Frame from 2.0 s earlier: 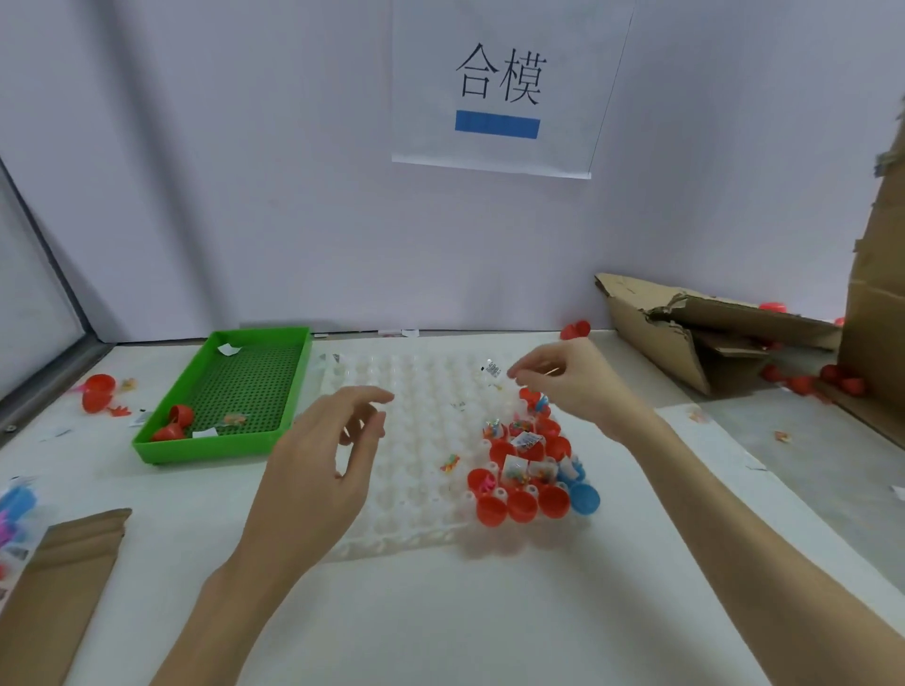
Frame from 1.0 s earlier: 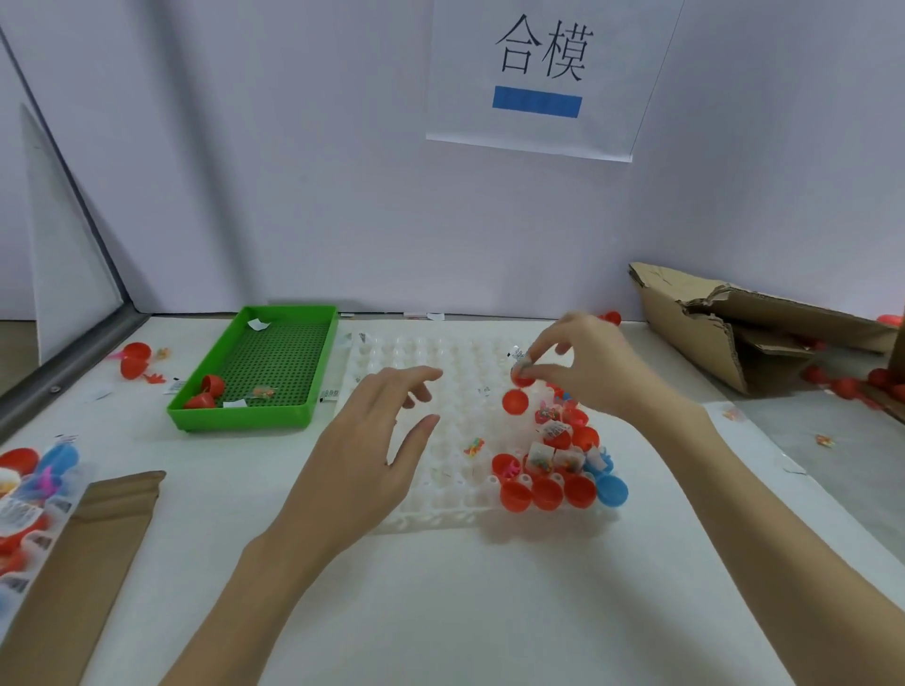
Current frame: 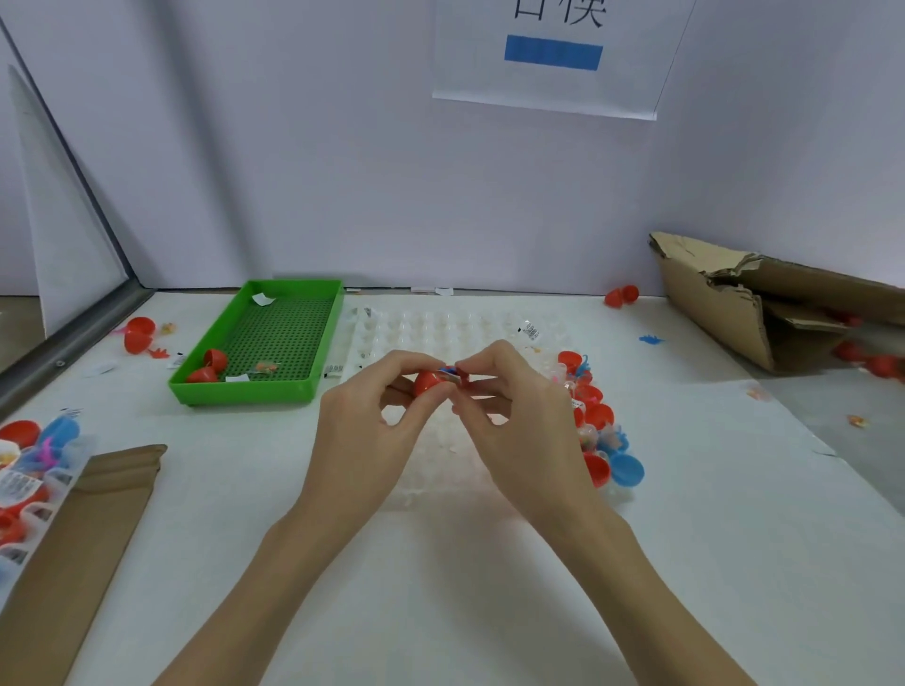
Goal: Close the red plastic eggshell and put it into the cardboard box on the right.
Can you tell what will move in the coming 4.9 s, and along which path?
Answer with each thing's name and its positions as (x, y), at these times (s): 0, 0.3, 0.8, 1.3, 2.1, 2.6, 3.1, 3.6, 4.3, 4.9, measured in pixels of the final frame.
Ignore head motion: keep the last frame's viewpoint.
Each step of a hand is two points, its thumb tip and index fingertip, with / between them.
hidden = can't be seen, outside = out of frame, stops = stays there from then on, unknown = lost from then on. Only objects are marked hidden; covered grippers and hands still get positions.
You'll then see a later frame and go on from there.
red plastic eggshell: (438, 382) (429, 383) (439, 380) (438, 376) (436, 374) (436, 371) (442, 364) (441, 367) stops
left hand: (445, 383)/(446, 369) (429, 379)/(428, 375) (421, 381)/(426, 384) (426, 381)/(426, 379) (424, 376)/(429, 368) (432, 378)/(436, 348) (437, 372)/(443, 341) (440, 384)/(441, 348) stops
right hand: (452, 388)/(457, 374) (454, 385)/(452, 371) (447, 376)/(451, 359) (445, 376)/(449, 355) (445, 374)/(449, 348) (455, 366)/(452, 346) (454, 363)/(460, 339) (463, 364)/(455, 350) stops

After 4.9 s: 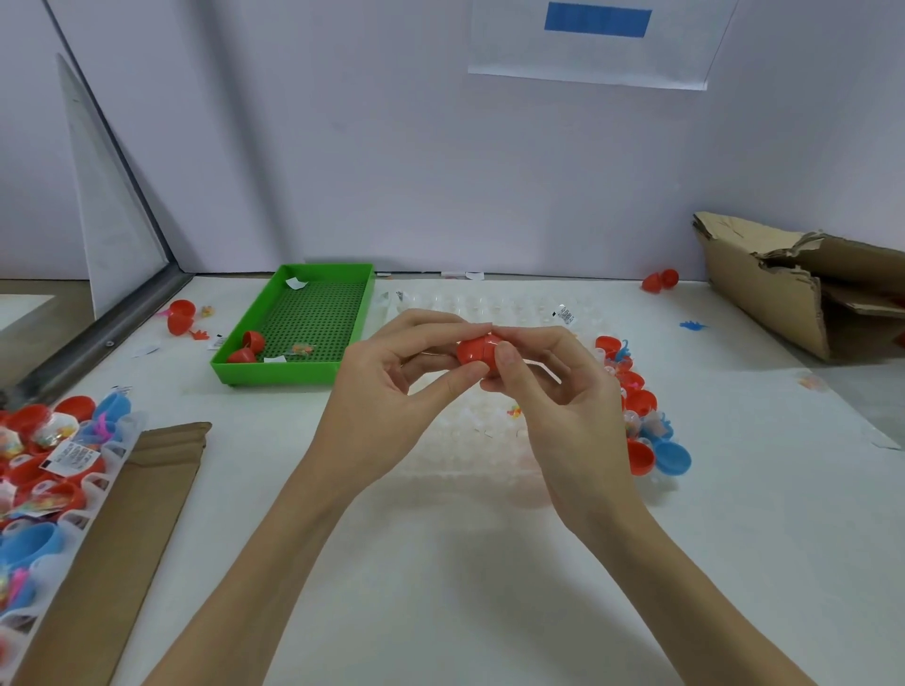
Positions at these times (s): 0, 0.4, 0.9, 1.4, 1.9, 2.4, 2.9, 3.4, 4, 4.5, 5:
red plastic eggshell: (479, 352) (477, 357) (497, 377) (491, 369) (503, 383) (501, 371) (490, 358) (490, 345) (490, 351) stops
left hand: (478, 370)/(485, 325) (484, 377)/(486, 331) (488, 390)/(498, 362) (480, 393)/(485, 358) (491, 405)/(490, 376) (483, 388)/(493, 357) (483, 372)/(475, 338) (468, 348)/(480, 318) (485, 369)/(487, 330) (476, 363)/(492, 336) (468, 360)/(476, 350)
right hand: (503, 345)/(497, 335) (504, 352)/(488, 336) (482, 378)/(475, 367) (474, 372)/(475, 343) (475, 381)/(472, 393) (482, 367)/(473, 376) (506, 348)/(468, 360) (502, 343)/(462, 351) (510, 342)/(476, 346) (512, 344)/(479, 346) (505, 351)/(474, 348)

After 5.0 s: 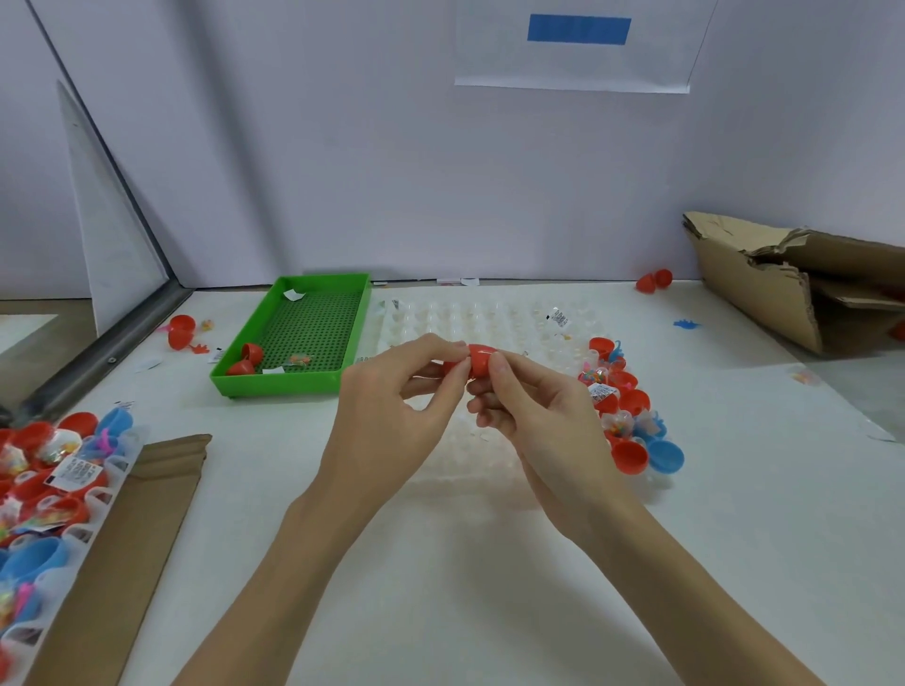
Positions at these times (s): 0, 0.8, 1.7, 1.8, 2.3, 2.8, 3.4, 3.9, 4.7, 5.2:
red plastic eggshell: (474, 361) (484, 349) (502, 370) (508, 370) (503, 369) (476, 356) (283, 347) stops
left hand: (459, 365)/(467, 355) (471, 363)/(474, 330) (477, 386)/(443, 276) (480, 389)/(456, 281) (483, 385)/(464, 288) (469, 370)/(467, 338) (380, 347)/(393, 338) (542, 426)/(539, 429) (532, 431)/(533, 435) (532, 434)/(532, 438)
right hand: (495, 356)/(465, 353) (502, 344)/(482, 335) (472, 361)/(476, 371) (479, 361)/(481, 368) (495, 364)/(481, 382) (513, 350)/(482, 340) (626, 333)/(604, 326) (631, 350)/(612, 346) (644, 346)/(634, 340) (613, 362)/(606, 361)

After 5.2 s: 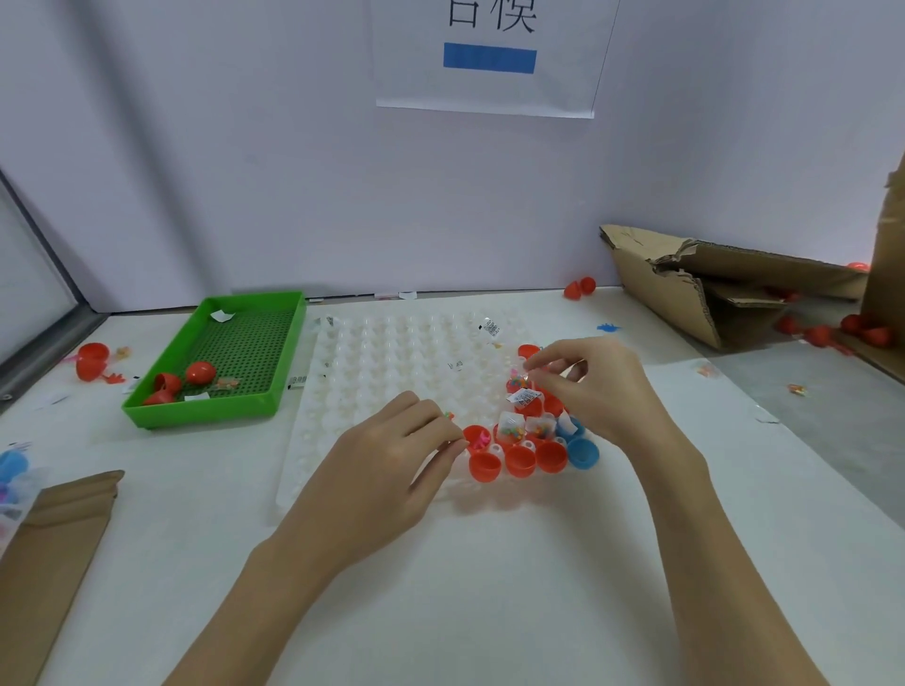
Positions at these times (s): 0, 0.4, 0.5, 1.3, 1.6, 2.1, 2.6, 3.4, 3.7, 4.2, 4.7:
red plastic eggshell: (518, 383) (518, 383) (518, 383) (518, 383) (521, 390) (506, 355) (420, 394) (404, 378) (415, 395) (411, 401) (390, 396)
small white paper slip: (523, 397) (520, 390) (522, 374) (513, 379) (516, 378) (516, 330) (428, 369) (427, 353) (423, 355) (416, 376) hidden
left hand: (456, 442)/(457, 446) (461, 443)/(457, 452) (460, 443)/(456, 453) (453, 441)/(450, 448) (451, 438)/(448, 446) (453, 415)/(444, 380) (445, 408)/(427, 348) (419, 380)/(418, 366) (413, 379)/(422, 373) (412, 380)/(416, 370) (384, 366)/(388, 370)
right hand: (535, 368)/(528, 367) (520, 388)/(523, 386) (527, 372)/(528, 374) (523, 372)/(516, 369) (522, 371)/(519, 368) (518, 325)/(523, 323) (439, 370)/(433, 360) (446, 356)/(448, 346) (438, 355)/(442, 348) (439, 380)/(425, 376) (386, 421)/(399, 350)

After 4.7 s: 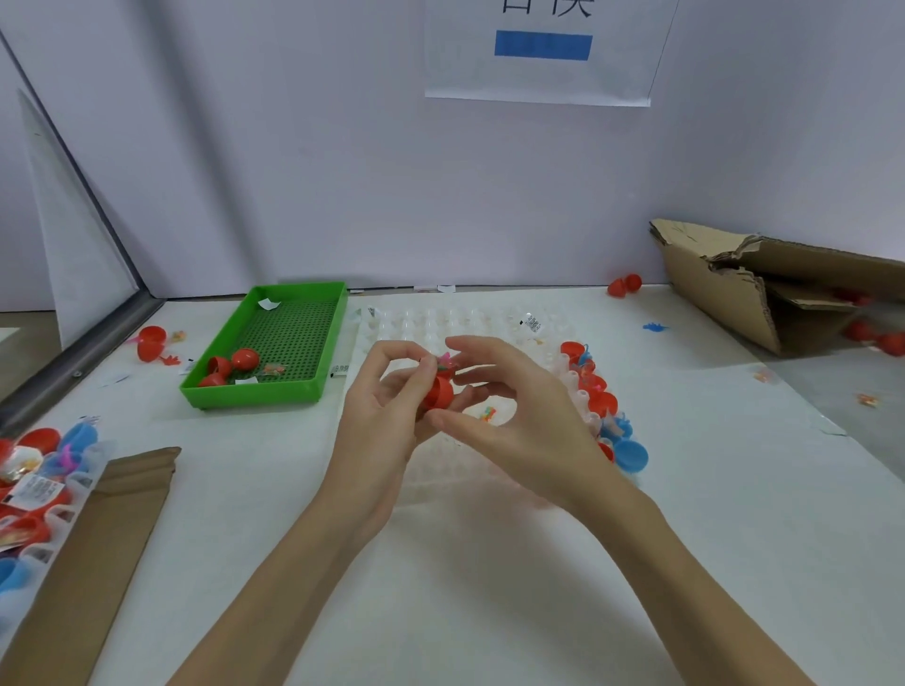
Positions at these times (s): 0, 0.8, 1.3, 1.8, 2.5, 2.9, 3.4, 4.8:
red plastic eggshell: (440, 388) (442, 367) (444, 364) (448, 370) (454, 368) (443, 369) (453, 363) (452, 354)
left hand: (431, 357)/(434, 362) (421, 359)/(419, 371) (424, 362)/(417, 371) (439, 384)/(429, 383) (440, 373)/(445, 366) (434, 370)/(436, 359) (448, 379)/(457, 334) (455, 378)/(444, 324)
right hand: (431, 413)/(446, 343) (457, 379)/(449, 352) (462, 374)/(450, 338) (446, 381)/(450, 349) (477, 366)/(451, 354) (462, 374)/(440, 351) (479, 354)/(452, 351) (473, 363)/(457, 338)

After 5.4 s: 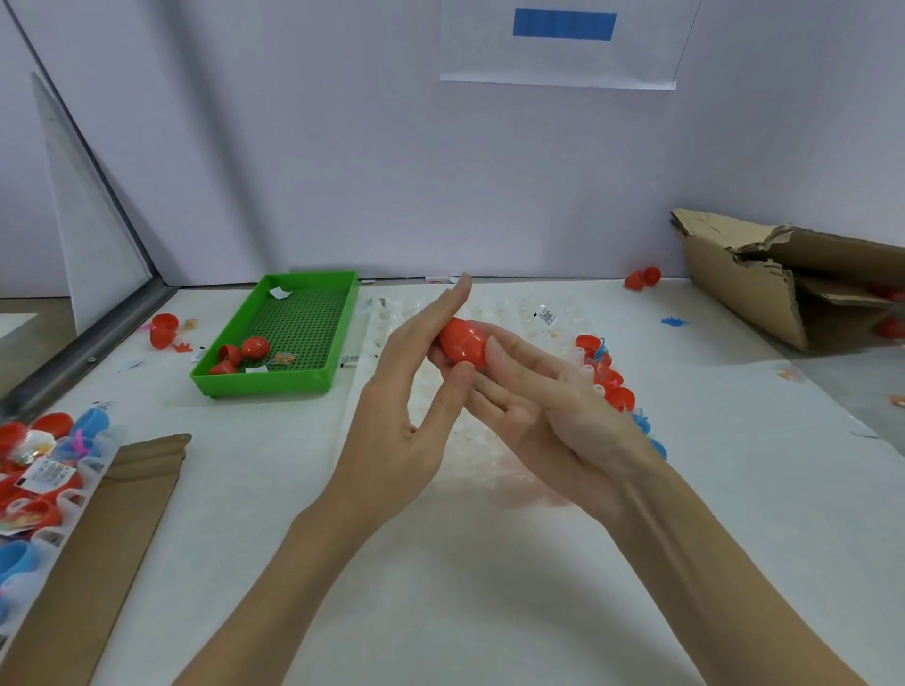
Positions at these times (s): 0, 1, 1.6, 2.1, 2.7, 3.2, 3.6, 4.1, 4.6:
red plastic eggshell: (462, 344) (460, 352) (465, 349) (456, 359) (468, 346) (472, 346) (464, 348) (460, 354) (455, 361)
left hand: (467, 365)/(464, 291) (473, 361)/(472, 327) (464, 368)/(464, 301) (465, 368)/(460, 321) (456, 367)/(453, 326) (466, 373)/(461, 330) (460, 365)/(457, 334) (462, 375)/(444, 341) (464, 382)/(440, 350)
right hand: (481, 348)/(449, 330) (481, 339)/(426, 352) (467, 360)/(448, 330) (474, 351)/(447, 343) (483, 348)/(472, 320) (487, 340)/(483, 312) (481, 346)/(478, 328) (476, 356)/(467, 333) (475, 362)/(460, 335)

